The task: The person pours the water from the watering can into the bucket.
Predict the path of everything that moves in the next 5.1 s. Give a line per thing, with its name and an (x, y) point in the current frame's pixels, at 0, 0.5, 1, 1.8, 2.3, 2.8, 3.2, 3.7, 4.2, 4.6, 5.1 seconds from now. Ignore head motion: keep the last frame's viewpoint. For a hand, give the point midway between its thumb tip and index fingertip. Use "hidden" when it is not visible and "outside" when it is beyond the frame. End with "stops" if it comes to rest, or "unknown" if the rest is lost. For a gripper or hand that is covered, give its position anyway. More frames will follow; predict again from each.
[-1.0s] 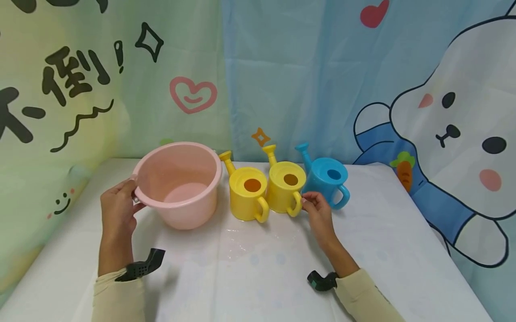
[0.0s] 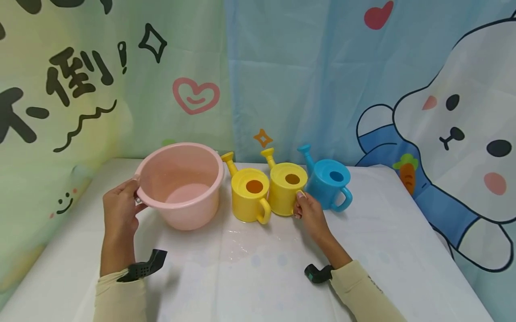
yellow watering can: (287, 189) (290, 190) (294, 188) (291, 171) (280, 169) (270, 174) (264, 174) (258, 173) (259, 171) stops
right hand: (302, 198) (310, 194) (315, 192) (319, 174) (313, 168) (303, 168) (295, 164) (286, 160) (285, 156) (283, 152) (279, 149)

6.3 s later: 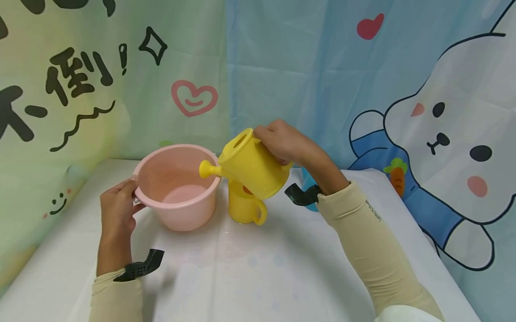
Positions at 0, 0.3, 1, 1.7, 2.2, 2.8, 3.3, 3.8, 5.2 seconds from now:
right hand: (270, 141) (269, 140) (265, 140) (263, 137) (262, 137) (259, 136) (256, 135) (255, 134) (250, 134)

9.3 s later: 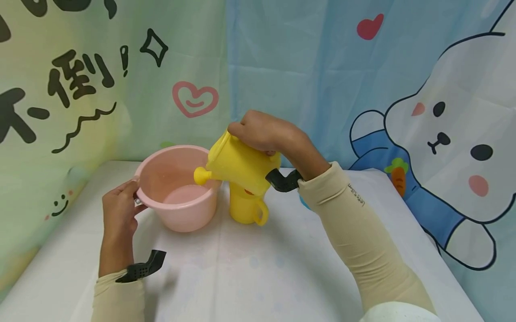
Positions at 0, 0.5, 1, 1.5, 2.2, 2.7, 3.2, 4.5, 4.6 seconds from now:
yellow watering can: (244, 163) (243, 163) (242, 162) (239, 163) (236, 164) (235, 163) (242, 165) (251, 161) (259, 158)
right hand: (249, 136) (248, 136) (249, 136) (244, 138) (240, 138) (240, 139) (255, 141) (286, 155) (294, 154)

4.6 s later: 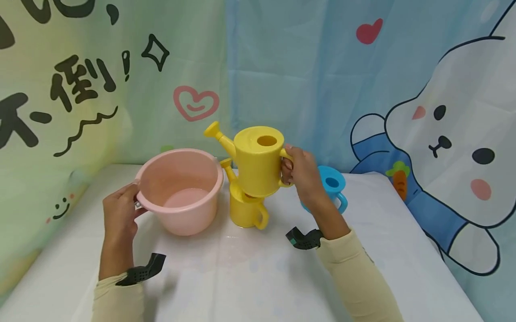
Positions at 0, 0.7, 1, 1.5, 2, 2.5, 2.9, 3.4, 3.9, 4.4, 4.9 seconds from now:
yellow watering can: (259, 161) (299, 166) (295, 178) (287, 190) (287, 191) (288, 194) stops
right hand: (294, 157) (329, 172) (320, 179) (307, 187) (304, 194) (306, 201) (330, 201) (361, 191) (347, 197) (343, 199) (352, 196)

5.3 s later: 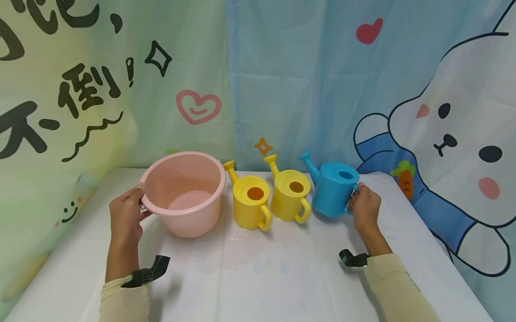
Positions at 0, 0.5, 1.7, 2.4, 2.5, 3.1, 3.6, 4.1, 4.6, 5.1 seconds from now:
blue watering can: (335, 190) (344, 160) (313, 149) (281, 162) (277, 165) (263, 174) (258, 175) (258, 176) (258, 174) (255, 172)
right hand: (361, 190) (375, 160) (350, 137) (315, 148) (310, 150) (291, 154) (283, 155) (282, 155) (281, 152) (274, 147)

